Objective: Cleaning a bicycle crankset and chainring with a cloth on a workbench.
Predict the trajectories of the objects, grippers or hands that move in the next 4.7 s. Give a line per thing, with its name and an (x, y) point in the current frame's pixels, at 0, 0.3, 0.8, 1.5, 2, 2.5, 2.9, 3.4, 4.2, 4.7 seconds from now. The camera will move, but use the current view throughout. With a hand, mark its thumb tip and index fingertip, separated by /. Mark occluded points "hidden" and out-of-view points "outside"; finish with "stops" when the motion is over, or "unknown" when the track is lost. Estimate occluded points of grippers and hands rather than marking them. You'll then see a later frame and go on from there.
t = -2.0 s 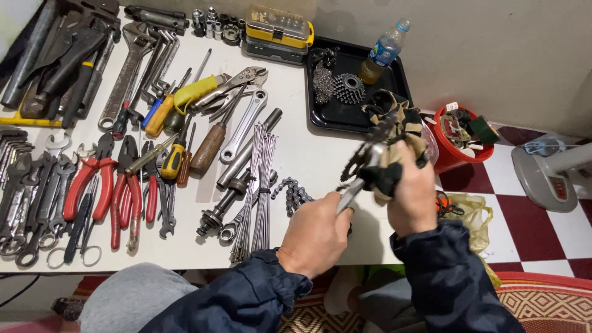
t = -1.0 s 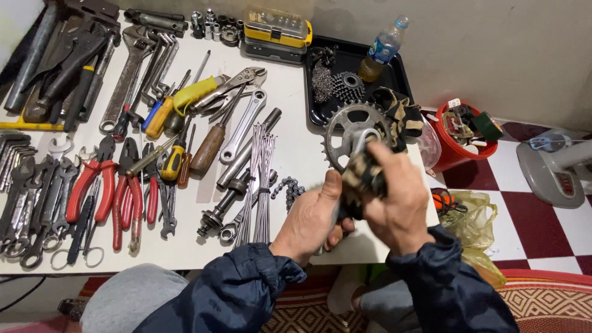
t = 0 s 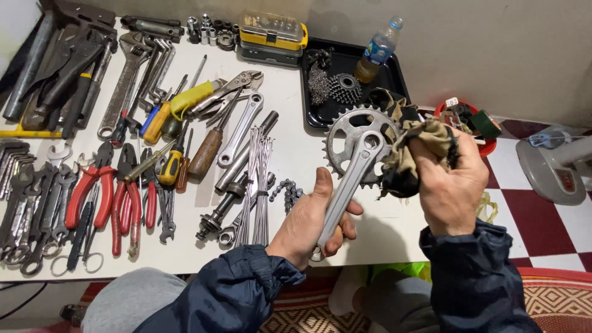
silver crank arm with chainring: (361, 163) (353, 156) (366, 160) (366, 168) (368, 169) (362, 166) (363, 171) (357, 168) (355, 181) (365, 174)
black and tan striped cloth: (418, 155) (386, 176) (416, 145) (405, 161) (399, 162) (391, 165) (399, 166) (382, 175) (392, 157) (405, 157)
left hand: (321, 168)/(360, 216) (314, 164)/(351, 207) (354, 191)/(360, 222) (357, 213)/(338, 219) (354, 218)/(335, 219) (348, 217)/(331, 219) (350, 216)/(331, 220) (348, 214)/(331, 222) (352, 218)/(335, 227) (352, 218)/(336, 223)
right hand: (414, 141)/(428, 128) (377, 170)/(386, 147) (426, 132)/(426, 132) (429, 138)/(403, 135) (383, 153)/(387, 159) (375, 159)/(391, 153) (388, 148)/(387, 151) (371, 166)/(388, 151) (369, 167)/(392, 140) (392, 176)/(391, 143)

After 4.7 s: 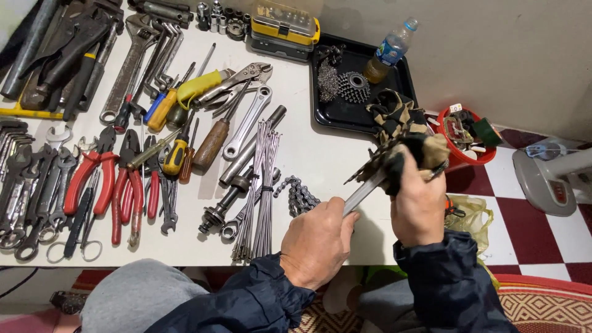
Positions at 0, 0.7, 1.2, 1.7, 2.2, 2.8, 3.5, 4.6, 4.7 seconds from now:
silver crank arm with chainring: (372, 174) (380, 174) (359, 173) (361, 170) (376, 176) (356, 157) (347, 162) (335, 172) (331, 168)
black and tan striped cloth: (414, 159) (423, 164) (391, 170) (401, 163) (420, 159) (379, 179) (379, 175) (377, 185) (389, 176)
left hand: (357, 218)/(339, 222) (357, 221)/(341, 224) (350, 217)/(333, 221) (349, 213)/(332, 219) (360, 217)/(342, 223) (346, 205)/(350, 204) (338, 143)/(327, 161) (303, 144)/(304, 170) (295, 142)/(296, 165)
right hand: (400, 178)/(401, 144) (399, 171)/(403, 162) (364, 177)/(401, 150) (374, 169)/(400, 149) (406, 147)/(407, 134) (352, 185)/(379, 172) (368, 196)/(385, 151) (363, 179)/(364, 160) (375, 176)/(378, 155)

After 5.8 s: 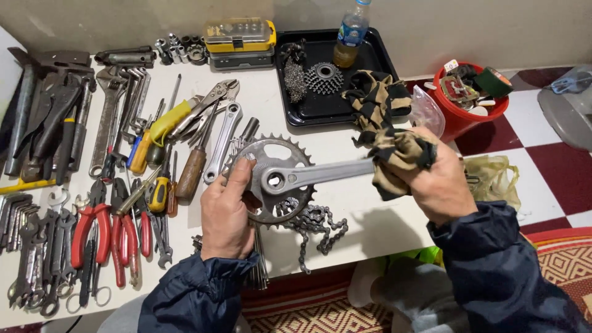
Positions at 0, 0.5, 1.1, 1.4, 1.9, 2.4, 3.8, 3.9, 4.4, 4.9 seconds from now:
silver crank arm with chainring: (294, 178) (290, 185) (288, 181) (264, 160) (299, 165) (324, 180) (315, 202) (314, 206) (307, 192) (305, 194)
black and tan striped cloth: (401, 161) (405, 166) (396, 161) (402, 142) (353, 163) (366, 165) (360, 147) (357, 150) (397, 130) (355, 146)
left hand: (245, 162)/(247, 183) (238, 166)/(252, 168) (241, 155)/(256, 165) (209, 146)/(224, 156) (252, 166)/(269, 167) (296, 183)/(257, 171) (305, 199)/(313, 204) (304, 196)/(318, 204) (289, 203)/(302, 196) (285, 203)/(301, 201)
right hand: (389, 158)/(387, 150) (384, 179)/(384, 151) (378, 140)/(386, 135) (379, 133)/(388, 121) (349, 145)/(333, 142) (353, 142)/(355, 143) (346, 149)/(356, 122) (344, 153)/(349, 129) (375, 133)/(397, 109) (353, 151)/(348, 124)

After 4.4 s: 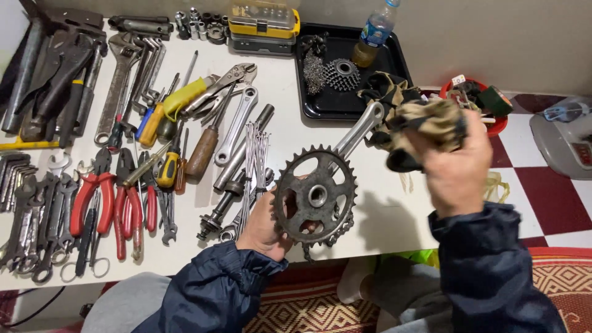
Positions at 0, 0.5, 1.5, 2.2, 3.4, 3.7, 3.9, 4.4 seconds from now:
silver crank arm with chainring: (325, 183) (322, 185) (317, 189) (316, 190) (285, 136) (285, 128) (298, 135) (313, 144)
black and tan striped cloth: (426, 131) (380, 143) (357, 158) (376, 148) (371, 177) (363, 178) (370, 166) (350, 185)
left hand: (306, 193)/(320, 187) (301, 192)/(317, 192) (277, 180)/(308, 191) (270, 188)/(299, 193) (297, 170)/(312, 170) (290, 159)/(303, 155) (298, 164)/(313, 165) (300, 175)/(314, 180)
right hand: (403, 132)/(428, 111) (375, 148)/(376, 121) (358, 163)/(349, 149) (365, 152)/(373, 138) (355, 190)/(353, 159) (352, 183)/(343, 166) (358, 160)/(360, 154) (319, 207)/(319, 156)

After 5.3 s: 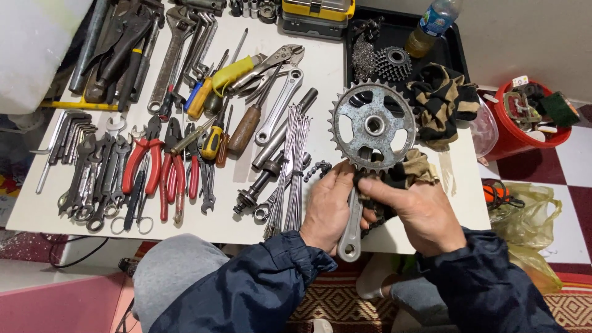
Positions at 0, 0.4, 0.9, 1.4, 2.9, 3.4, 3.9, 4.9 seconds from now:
silver crank arm with chainring: (369, 146) (371, 148) (362, 145) (356, 133) (374, 149) (374, 154) (380, 162) (382, 152)
black and tan striped cloth: (403, 179) (409, 179) (402, 175) (391, 176) (380, 180) (387, 195) (392, 200) (382, 204)
left hand: (347, 169)/(364, 180) (362, 181)/(368, 182) (377, 187)/(369, 183) (363, 167)/(362, 171) (378, 179)/(379, 184) (373, 178)/(378, 183) (381, 192)/(385, 198) (346, 157)/(373, 196)
right hand: (354, 181)/(364, 188) (369, 193)/(371, 178) (389, 186)/(393, 154) (411, 177)/(413, 153) (377, 212)/(366, 179) (387, 219)/(384, 174) (390, 203)/(385, 178) (393, 187)/(385, 176)

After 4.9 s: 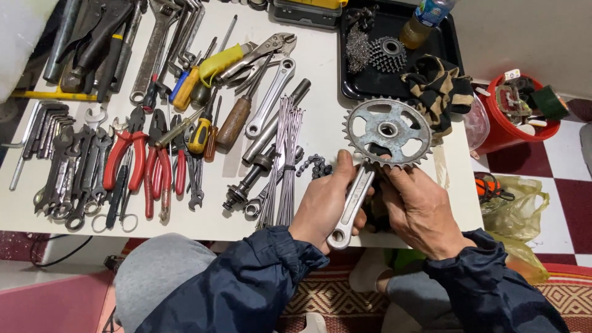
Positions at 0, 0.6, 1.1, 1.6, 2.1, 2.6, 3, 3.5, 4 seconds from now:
silver crank arm with chainring: (379, 148) (385, 152) (380, 137) (389, 139) (384, 142) (392, 139) (378, 130) (401, 147) (403, 130)
black and tan striped cloth: (377, 202) (379, 201) (371, 202) (374, 198) (369, 210) (386, 211) (401, 196) (456, 143) (488, 156)
left hand: (341, 153)/(369, 193) (351, 153)/(362, 176) (347, 143)/(365, 180) (350, 148)/(367, 188) (347, 149)/(371, 180) (354, 152)/(367, 188) (357, 158)/(368, 168) (376, 177)/(388, 169) (375, 175)/(367, 144)
right hand: (389, 183)/(382, 173) (373, 200)/(377, 177) (372, 202)/(368, 174) (381, 196)/(370, 174) (386, 210)/(362, 194) (397, 198)/(387, 178) (416, 193)/(421, 166) (469, 146)/(464, 115) (543, 136)/(535, 114)

